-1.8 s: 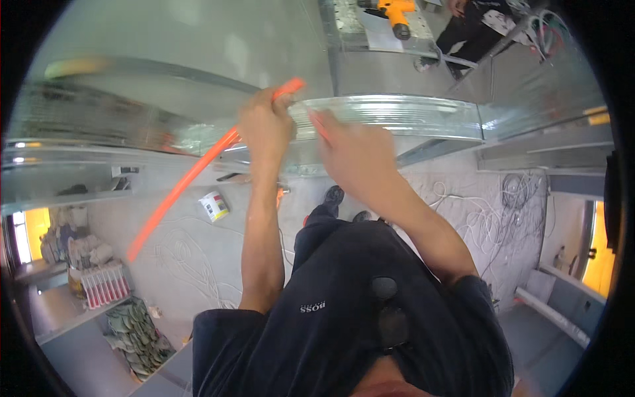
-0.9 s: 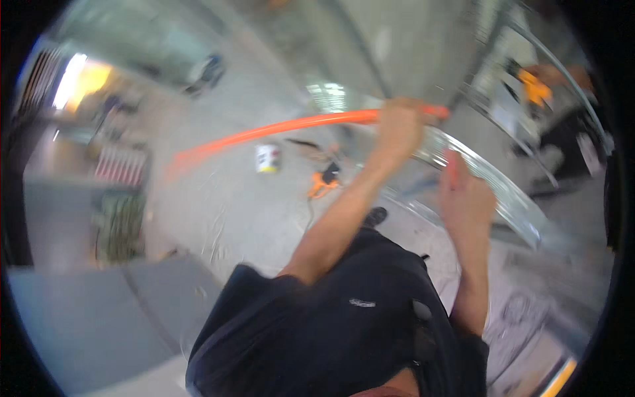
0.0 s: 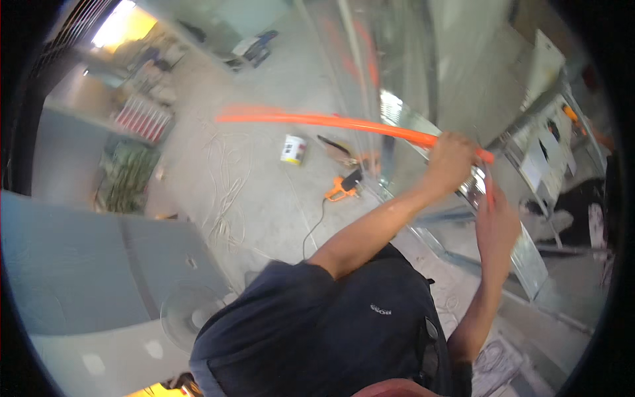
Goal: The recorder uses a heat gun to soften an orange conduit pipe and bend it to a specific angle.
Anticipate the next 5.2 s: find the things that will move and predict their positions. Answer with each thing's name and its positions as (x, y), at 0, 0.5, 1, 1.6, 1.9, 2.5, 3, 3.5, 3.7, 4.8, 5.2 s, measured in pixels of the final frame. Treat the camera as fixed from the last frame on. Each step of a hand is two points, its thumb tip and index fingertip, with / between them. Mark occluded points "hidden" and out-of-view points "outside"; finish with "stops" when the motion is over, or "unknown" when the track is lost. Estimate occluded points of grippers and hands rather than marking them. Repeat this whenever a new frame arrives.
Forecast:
long orange conduit pipe: (357, 124) (364, 126) (370, 127) (355, 128) (371, 158) (276, 203) (206, 231) (230, 225) (241, 232) (273, 302) (254, 319)
small saw with orange handle: (489, 189) (477, 205) (478, 188) (486, 186) (526, 211) (427, 229) (267, 202) (259, 212) (264, 218) (267, 299) (247, 317)
left hand: (475, 162)/(471, 156) (464, 148)/(464, 142) (464, 152)/(463, 145) (458, 150)/(459, 144) (454, 138)/(460, 119) (253, 181)/(257, 188) (179, 224)/(186, 220) (185, 230)/(191, 223) (194, 241)/(198, 236) (281, 362)/(278, 361) (281, 347)/(280, 346)
right hand: (484, 189)/(487, 185) (474, 207)/(478, 204) (479, 190)/(479, 195) (485, 189)/(488, 188) (518, 227)/(526, 212) (398, 244)/(407, 235) (267, 219)/(265, 206) (261, 223)/(261, 217) (266, 230)/(265, 226) (275, 298)/(272, 298) (252, 311)/(251, 317)

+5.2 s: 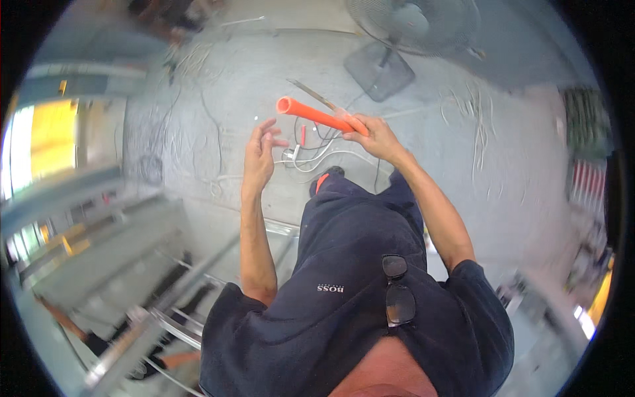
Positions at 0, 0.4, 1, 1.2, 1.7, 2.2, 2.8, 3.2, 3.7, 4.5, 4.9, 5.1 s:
long orange conduit pipe: (335, 123) (380, 127) (390, 190) (386, 204) (398, 215) (415, 203) (432, 222) (431, 217) (425, 206) (439, 198) (446, 194) (458, 198)
small saw with orange handle: (346, 117) (389, 124) (392, 180) (387, 188) (390, 199) (407, 185) (413, 211) (415, 206) (419, 201) (418, 191) (420, 182) (430, 178)
left hand: (271, 133)/(276, 123) (353, 210)/(341, 201) (379, 194)/(367, 184) (370, 219)/(361, 204) (348, 256)/(326, 254) (364, 268)/(362, 265) (414, 302)/(412, 297) (418, 293)/(418, 293) (405, 296)/(411, 290) (440, 263)/(435, 263) (462, 254)/(460, 255) (471, 262)/(469, 264)
right hand: (344, 136)/(342, 121) (386, 141)/(380, 133) (393, 197)/(389, 186) (392, 207)/(387, 194) (404, 214)/(394, 202) (417, 201)/(408, 188) (431, 211)/(414, 211) (433, 212)/(424, 201) (430, 207)/(423, 198) (433, 198)/(421, 191) (438, 188)/(419, 189) (453, 187)/(428, 191)

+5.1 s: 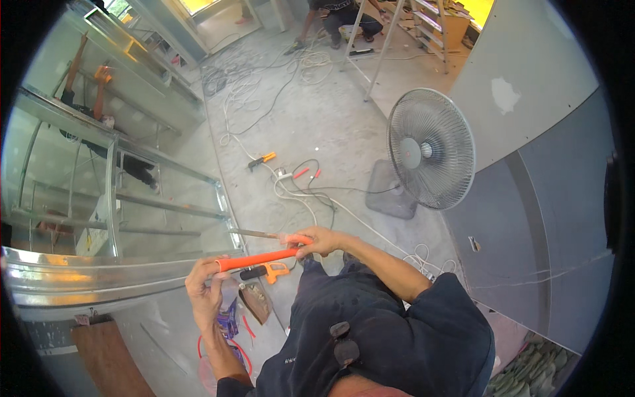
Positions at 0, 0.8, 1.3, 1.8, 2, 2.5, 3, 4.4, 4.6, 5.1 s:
long orange conduit pipe: (281, 254) (290, 234) (318, 219) (324, 217) (325, 218) (317, 212) (309, 230) (209, 288) (194, 293) (196, 308)
small saw with orange handle: (293, 238) (298, 222) (328, 211) (336, 210) (337, 210) (332, 205) (320, 224) (334, 244) (319, 254) (290, 259)
left hand: (228, 269)/(224, 266) (187, 240)/(183, 236) outside/(149, 145) outside/(199, 131) outside/(266, 147) (235, 200)/(204, 184) (290, 214)/(292, 200) (179, 275)/(180, 265) (175, 279)/(176, 269) (179, 274)/(181, 265)
right hand: (298, 259)/(285, 245) (298, 241)/(298, 227) (321, 230)/(323, 216) (326, 226)/(332, 218) (326, 227)/(332, 220) (321, 227)/(324, 207) (310, 244)/(306, 224) (329, 255)/(336, 250) (319, 266)/(329, 259) (291, 269)/(297, 258)

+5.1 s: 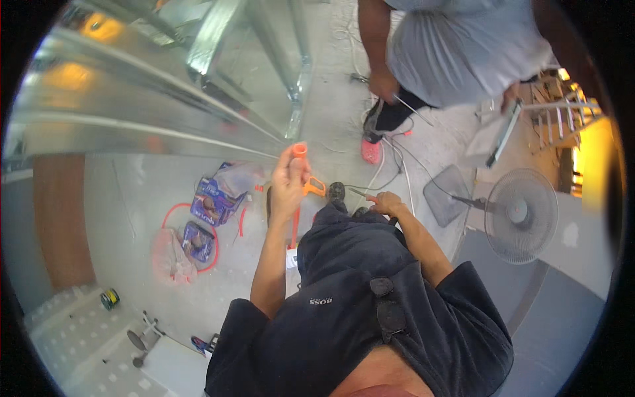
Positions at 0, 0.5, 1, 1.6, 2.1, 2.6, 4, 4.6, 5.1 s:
long orange conduit pipe: (296, 218) (295, 210) (315, 205) (331, 187) (318, 169) (374, 124) (375, 99) (349, 116) (327, 127)
small saw with orange handle: (372, 198) (347, 185) (375, 179) (378, 180) (398, 154) (430, 130) (434, 131) (395, 91) (342, 111)
left hand: (298, 158)/(302, 146) (294, 161)/(294, 145) (303, 176)/(295, 174) (327, 200)/(320, 196) (360, 180)/(351, 183) (383, 165)/(381, 166) (385, 141)/(383, 144) (329, 126)/(327, 134) (329, 137)/(328, 143)
right hand: (370, 210)/(377, 202) (349, 196)/(351, 190) (372, 185)/(371, 182) (374, 196)/(378, 191) (400, 169)/(402, 166) (434, 143)/(433, 148) (438, 138)/(434, 146) (393, 104)/(393, 107) (344, 119)/(346, 120)

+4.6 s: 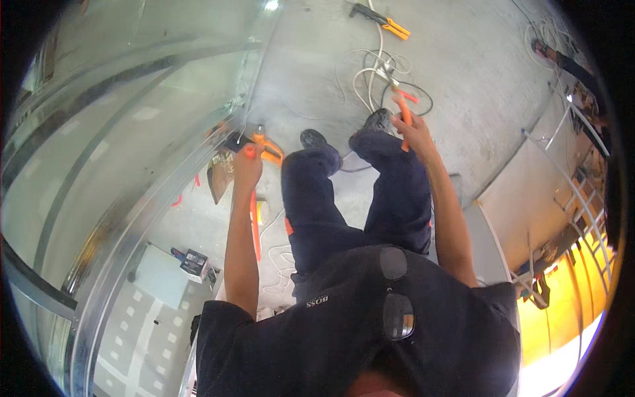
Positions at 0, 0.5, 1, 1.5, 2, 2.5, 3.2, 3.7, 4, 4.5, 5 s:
long orange conduit pipe: (254, 210) (267, 123) (291, 176) (284, 160) stops
small saw with orange handle: (402, 105) (312, 80) (304, 69) stops
left hand: (260, 143)/(259, 150) (287, 110)/(287, 114) (302, 105)/(296, 105) (297, 153)/(286, 149) (285, 161)/(276, 157) (283, 164)/(280, 162) (280, 162)/(278, 162) (253, 156)/(248, 157) (256, 150)/(245, 155) (241, 145)/(230, 151) (250, 147)/(240, 154)
right hand: (391, 118)/(393, 115) (314, 87)/(321, 85) (306, 77)/(309, 67) (308, 44)/(310, 37) (331, 71)/(334, 63) (335, 66)/(335, 58) (331, 77)/(332, 71) (340, 78)/(339, 71) (338, 77)/(337, 71) (341, 77)/(339, 71) (340, 83)/(341, 76)

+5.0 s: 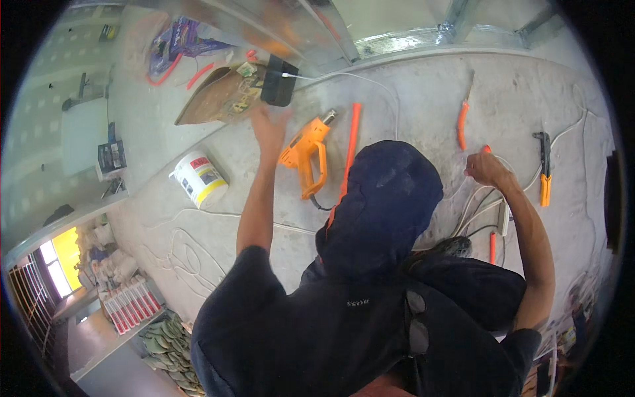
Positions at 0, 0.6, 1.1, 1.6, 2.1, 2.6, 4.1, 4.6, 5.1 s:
orange heat gun: (308, 149) (301, 133) (301, 124) hidden hidden hidden (335, 363) outside outside
left hand: (294, 113)/(270, 106) (294, 187)/(295, 176) (286, 170)/(291, 160) (297, 150)/(291, 151) (312, 136)/(305, 136) (280, 145)/(275, 146) (264, 168)/(260, 169) (251, 238)/(248, 236) (362, 68)/(349, 68)
right hand: (467, 174)/(472, 169) (436, 159)/(440, 158) (445, 140)/(451, 136) (413, 114)/(407, 100) (441, 114)/(440, 105) (527, 255)/(522, 256) (341, 366)/(332, 365) outside unknown

